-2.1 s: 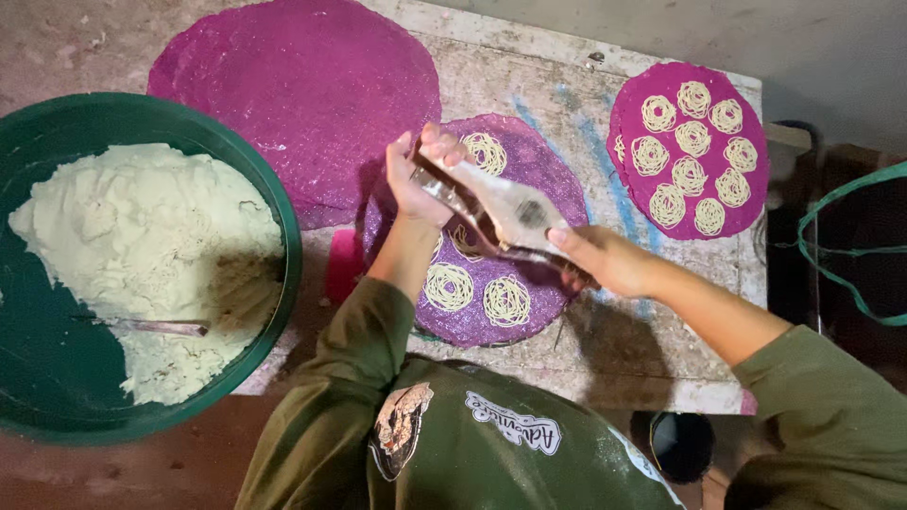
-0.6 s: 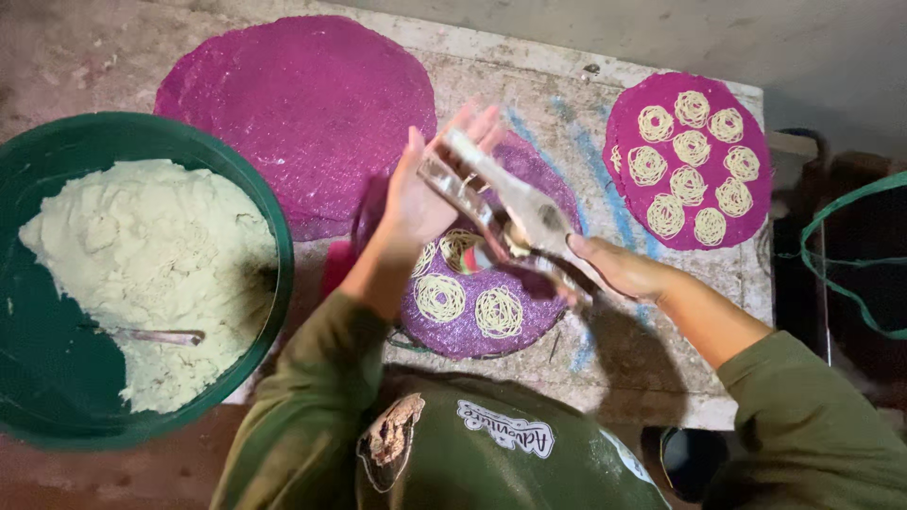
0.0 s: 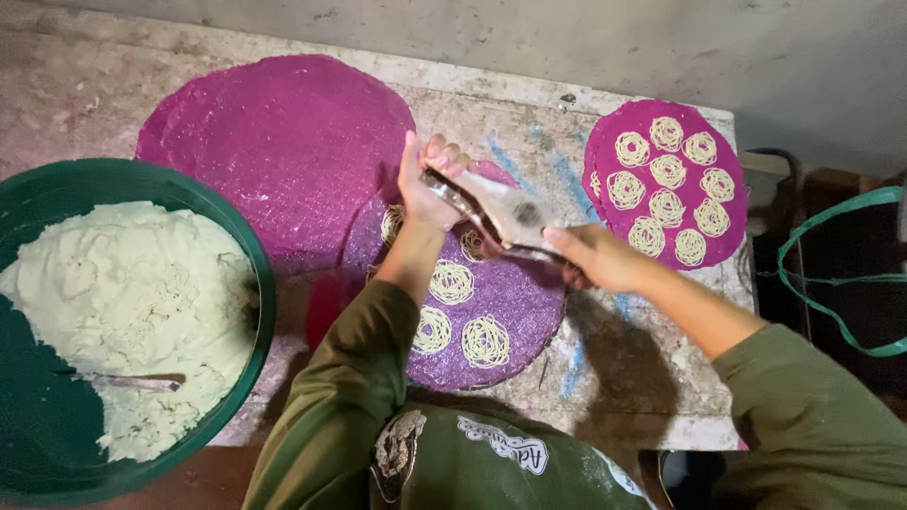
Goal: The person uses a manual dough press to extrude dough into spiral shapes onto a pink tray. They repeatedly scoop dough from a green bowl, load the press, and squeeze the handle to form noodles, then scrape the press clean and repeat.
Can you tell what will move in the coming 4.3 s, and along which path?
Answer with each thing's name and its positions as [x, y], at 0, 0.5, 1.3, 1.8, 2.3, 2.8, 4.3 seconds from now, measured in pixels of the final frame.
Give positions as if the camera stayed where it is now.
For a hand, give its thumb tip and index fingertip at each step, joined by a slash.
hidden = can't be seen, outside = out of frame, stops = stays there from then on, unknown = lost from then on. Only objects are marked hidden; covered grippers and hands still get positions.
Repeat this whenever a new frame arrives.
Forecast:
wooden dough press: [505, 217] [510, 205] [552, 182] [531, 262] [525, 253] [547, 243] outside
left hand: [404, 130]/[427, 157] [414, 121]/[433, 146] [466, 216]/[463, 194] [431, 171]/[458, 200] [436, 167]/[454, 195] [457, 177]/[508, 192] outside
right hand: [551, 230]/[559, 268] [555, 217]/[558, 248] [591, 218]/[587, 243] [571, 282]/[571, 306] [566, 277]/[566, 293] [590, 271]/[586, 287] outside

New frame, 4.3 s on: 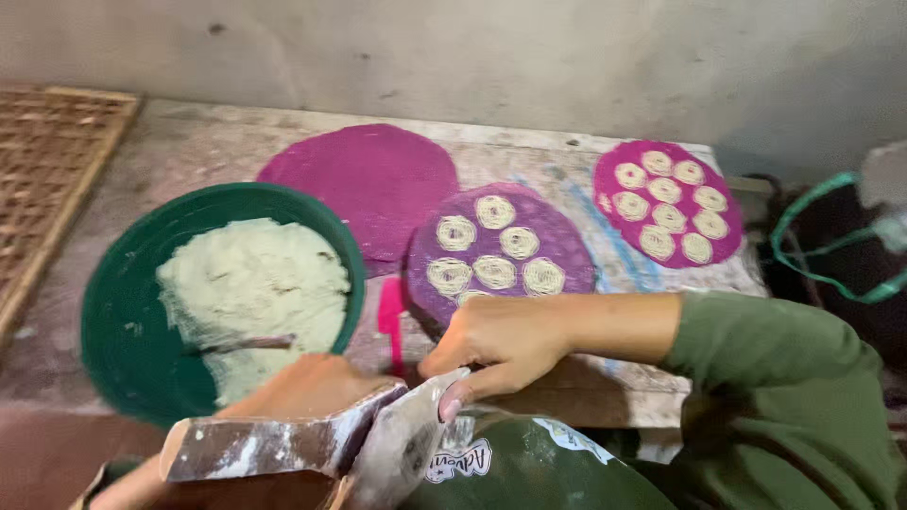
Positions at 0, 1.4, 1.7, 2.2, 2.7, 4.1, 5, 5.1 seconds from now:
wooden dough press: [361, 439] [135, 322] [134, 321] [144, 323] [189, 310] [159, 308] [45, 320] [121, 300]
long wooden dough spatula: [241, 344] [235, 266] [224, 267] [270, 297] [225, 307] [284, 301] [265, 319] [259, 325]
left hand: [421, 437]/[444, 417] [180, 345]/[152, 330] [174, 339]/[139, 327] [189, 329]/[127, 297] [215, 339]/[199, 318] [196, 314]/[137, 294] [113, 349]/[92, 335] [185, 351]/[177, 330]
right hand: [447, 424]/[454, 385] [243, 328]/[237, 325] [303, 344]/[278, 351] [279, 293]/[267, 296] [247, 294]/[239, 289] [273, 319]/[249, 297] [273, 302]/[231, 292] [205, 301]/[163, 252]

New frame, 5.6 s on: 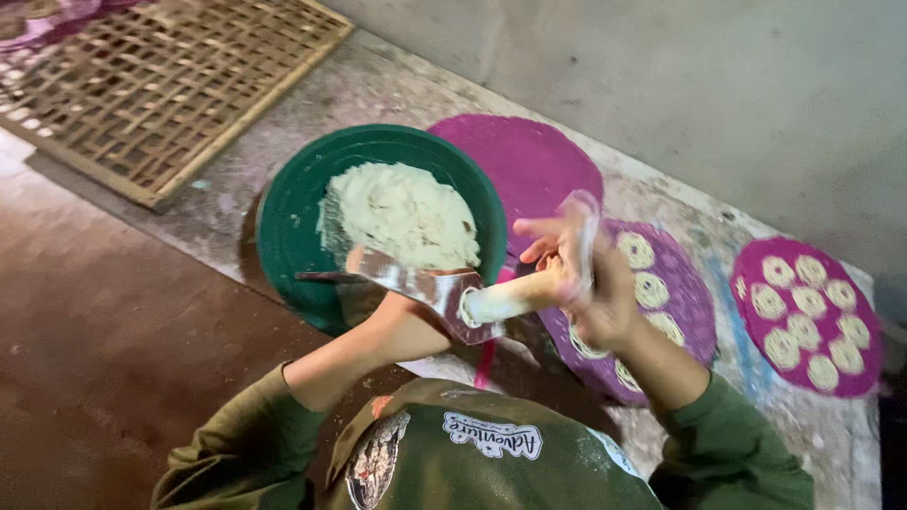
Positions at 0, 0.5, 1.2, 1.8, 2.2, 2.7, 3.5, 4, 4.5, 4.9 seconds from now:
wooden dough press: [503, 295] [604, 315] outside [709, 376] [685, 354] [687, 346] [693, 357] [767, 410] [832, 452] [692, 380]
round purple mesh tray: [638, 309] [638, 309] [598, 302] [623, 300] stops
dough noodle spiral: hidden hidden hidden hidden hidden [625, 379] [625, 379] [622, 383] [510, 253] hidden
left hand: [480, 328]/[477, 302] [577, 350]/[595, 314] [524, 280]/[526, 241] [664, 242]/[723, 265] [632, 252]/[644, 269] [630, 249]/[643, 267] [630, 320]/[640, 349] [604, 382]/[649, 380] [498, 250]/[506, 235] [628, 272]/[648, 278]
right hand: [557, 286]/[549, 222] [658, 395]/[633, 316] [869, 495]/[825, 431] [777, 433]/[697, 431] [724, 397]/[706, 447] [722, 388]/[708, 425] [733, 402]/[715, 424] [796, 473]/[722, 431] outside/[758, 465] [743, 425]/[691, 446]

